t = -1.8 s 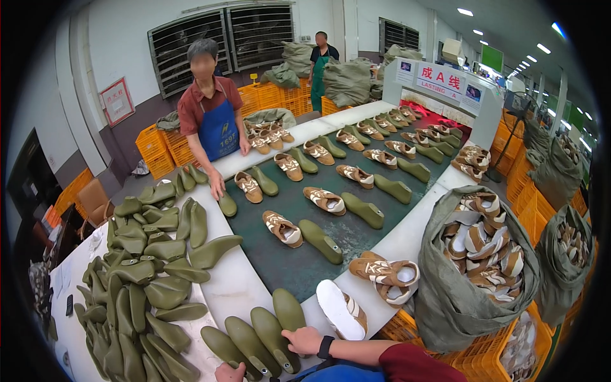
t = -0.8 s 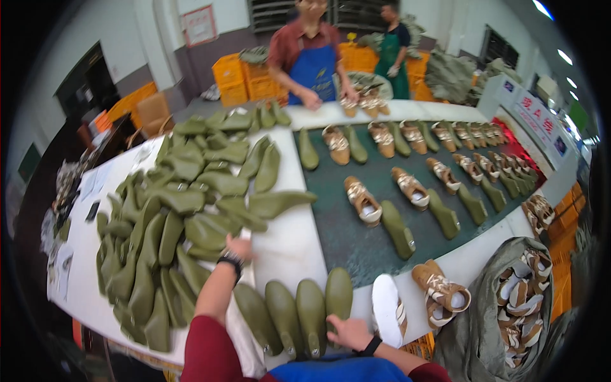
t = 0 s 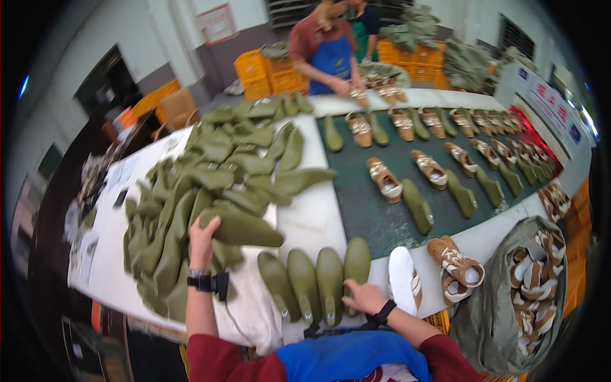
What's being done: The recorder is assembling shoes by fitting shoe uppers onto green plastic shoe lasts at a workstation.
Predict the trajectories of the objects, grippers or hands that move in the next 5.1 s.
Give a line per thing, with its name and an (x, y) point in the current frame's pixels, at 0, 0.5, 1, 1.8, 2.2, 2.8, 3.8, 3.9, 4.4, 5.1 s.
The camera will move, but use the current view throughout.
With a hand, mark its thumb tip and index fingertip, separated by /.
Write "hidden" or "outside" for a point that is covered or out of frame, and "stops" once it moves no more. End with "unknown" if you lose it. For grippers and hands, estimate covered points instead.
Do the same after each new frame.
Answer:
green plastic shoe last: (356, 267) (353, 273) (353, 273) (355, 242) (354, 218) (367, 221) (380, 220) stops
green plastic shoe last: (239, 227) (279, 294) (250, 311) (256, 301) (257, 297) (257, 296) (255, 295) stops
brown and white shoe upper: (405, 280) (405, 280) (405, 280) (405, 280) (405, 280) (405, 280) (370, 296) (341, 324) (334, 322) (358, 191)
left hand: (218, 219)/(216, 213) (219, 275)/(234, 265) (231, 298)/(244, 294) (283, 317)/(263, 302) (280, 315)/(262, 303) (279, 314)/(264, 305) (282, 310)/(263, 290) (292, 317)/(281, 289) (271, 301)/(277, 302) (284, 311)/(268, 305)
right hand: (344, 300)/(348, 285) (325, 299)/(319, 304) (309, 329)/(299, 313) (360, 265)/(359, 245) (364, 244)/(368, 224) (374, 243)/(380, 226) (389, 312)/(391, 282) (367, 329)/(359, 296) (380, 318)/(369, 315) (356, 211)/(358, 206)

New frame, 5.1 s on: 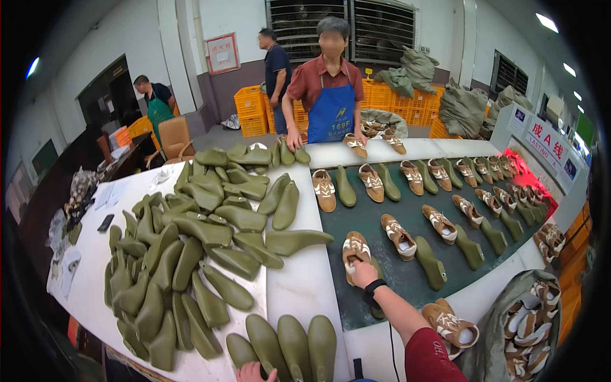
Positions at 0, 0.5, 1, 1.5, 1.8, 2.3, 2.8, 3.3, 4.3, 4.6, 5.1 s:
green plastic shoe last: (322, 348) (322, 348) (322, 348) (357, 351) (365, 359) (361, 365) stops
green plastic shoe last: (294, 348) (294, 348) (299, 348) (335, 364) (339, 377) stops
green plastic shoe last: (243, 352) (242, 349) (245, 358) (268, 346) (272, 347) (270, 348) stops
brown and white shoe upper: (357, 256) (347, 242) (367, 271) stops
brown and white shoe upper: (450, 325) (450, 325) (450, 325) (450, 325) (450, 325) (447, 324) (432, 323) (306, 363) (322, 365) (316, 375) (307, 367)
left hand: (275, 372)/(259, 365) (272, 372)/(258, 370) (254, 368)/(238, 355) (280, 359)/(262, 346) (302, 362)/(287, 345) (300, 362)/(288, 348) (297, 360)/(289, 349) (316, 364)/(301, 338) (318, 353)/(313, 337) (302, 346)/(315, 340) (299, 341)/(300, 331)
right hand: (352, 273)/(354, 267) (349, 272)/(348, 261) (283, 369)/(281, 350) (306, 368)/(307, 347) (334, 356)/(336, 337) (426, 346)/(440, 329) (434, 331)/(447, 318) outside/(321, 348) (342, 359)/(334, 346) (333, 368)/(325, 356) (326, 368)/(336, 363)

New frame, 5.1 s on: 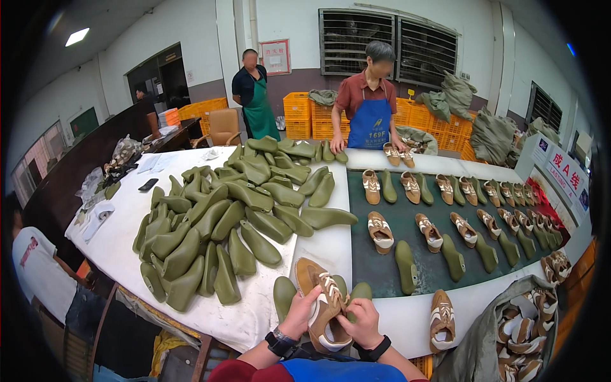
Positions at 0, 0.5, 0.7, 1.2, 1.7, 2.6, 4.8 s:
brown and white shoe upper: (323, 303) (326, 301) (329, 301) (325, 300) (322, 299) (326, 306) (389, 245)
left hand: (318, 288)/(320, 282) (322, 297)/(335, 296) (327, 303)/(333, 298) (321, 297)/(326, 294) (318, 296)/(321, 289) (320, 299)/(324, 293) (269, 320)/(264, 302)
right hand: (337, 316)/(347, 311) (340, 319)/(347, 310) (341, 319)/(348, 312) (340, 317)/(345, 304) (335, 317)/(339, 302) (340, 313)/(345, 308) (386, 269)/(394, 264)

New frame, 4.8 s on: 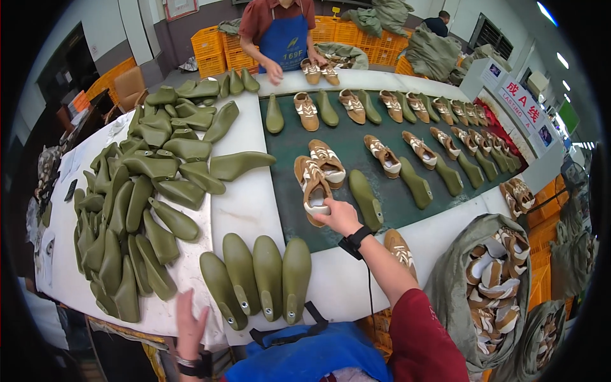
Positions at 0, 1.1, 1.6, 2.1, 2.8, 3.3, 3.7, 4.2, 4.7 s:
green plastic shoe last: (296, 277) (301, 220) (307, 204) (317, 207) stops
green plastic shoe last: (268, 275) (268, 275) (268, 275) (268, 275) (268, 275) (258, 276) (258, 290) (288, 287) (286, 303)
green plastic shoe last: (242, 272) (242, 272) (242, 272) (242, 272) (242, 272) (242, 272) (233, 282) (257, 278) (254, 287)
green plastic shoe last: (221, 288) (221, 288) (221, 288) (221, 288) (215, 278) (215, 281) (220, 286) (237, 281) (233, 285)
brown and white shoe upper: (313, 188) (218, 263) (231, 263) (256, 263) (280, 172) (288, 168) stops
left hand: (205, 311)/(191, 293) (240, 303)/(216, 290) (251, 304)/(227, 290) (276, 301)/(261, 283) (228, 303)/(215, 291) (229, 298)/(217, 288) (247, 285)/(229, 278) (250, 276)/(238, 271) (251, 278)/(241, 272)
right hand: (316, 217)/(325, 208) (293, 247)/(292, 236) (310, 232)/(305, 227) (269, 298)/(269, 281) (282, 194)/(282, 194) (261, 252)/(254, 242) (257, 296)/(251, 270) (266, 287)/(262, 263) (268, 284)/(262, 271)

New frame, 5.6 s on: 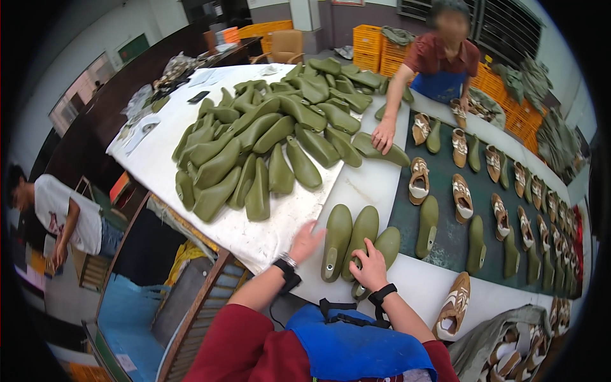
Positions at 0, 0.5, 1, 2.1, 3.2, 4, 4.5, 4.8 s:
green plastic shoe last: (384, 251) (390, 255) (390, 256) (390, 260) (390, 261) (379, 274) stops
green plastic shoe last: (362, 237) hidden hidden (373, 239) (374, 238) (350, 232) stops
green plastic shoe last: (258, 191) hidden hidden (264, 193) (302, 226) hidden hidden hidden
left hand: (324, 232)/(315, 221) (439, 246)/(450, 242) (427, 259)/(436, 257) (274, 209)/(252, 190) (296, 239)/(291, 220) (340, 260)/(343, 240) (363, 274)/(367, 255) (357, 270)/(361, 253)
right hand: (353, 262)/(356, 256) (343, 249)/(344, 243) (344, 248)/(347, 240) (356, 265)/(359, 259) (352, 263)/(356, 256) (437, 364)/(441, 360) unknown

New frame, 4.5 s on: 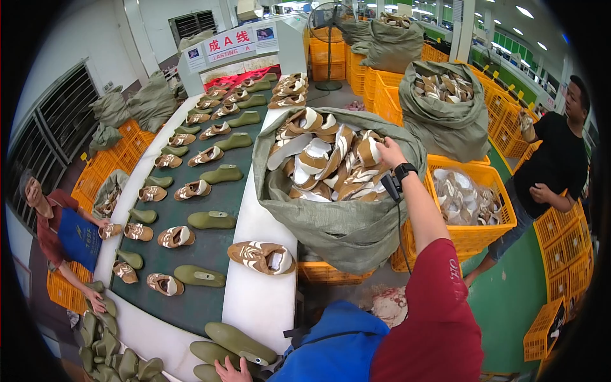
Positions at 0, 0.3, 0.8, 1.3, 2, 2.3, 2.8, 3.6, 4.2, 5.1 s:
brown and white shoe upper: (369, 149) (327, 159) (213, 261) (202, 345) (203, 335) (209, 331) (206, 328) (260, 290) (260, 290) hidden
brown and white shoe upper: hidden hidden hidden hidden hidden hidden hidden (354, 172) (371, 162) (179, 354)
left hand: (243, 359)/(226, 358) (242, 363)/(227, 361) (245, 358)/(216, 352) (225, 362)/(188, 356) (213, 356)/(197, 349) (199, 355)/(184, 347) (211, 351)/(202, 339) (246, 358)/(237, 346) (238, 354)/(230, 345) (212, 349)/(186, 336)
right hand: (376, 143)/(381, 140) (333, 175)/(329, 172) (269, 304)/(267, 293) (228, 350)/(208, 340) (228, 340)/(207, 341) (236, 343)/(224, 351) (222, 330)/(213, 330) (277, 238)/(268, 231) (354, 169)/(356, 167) (209, 338)/(189, 328)

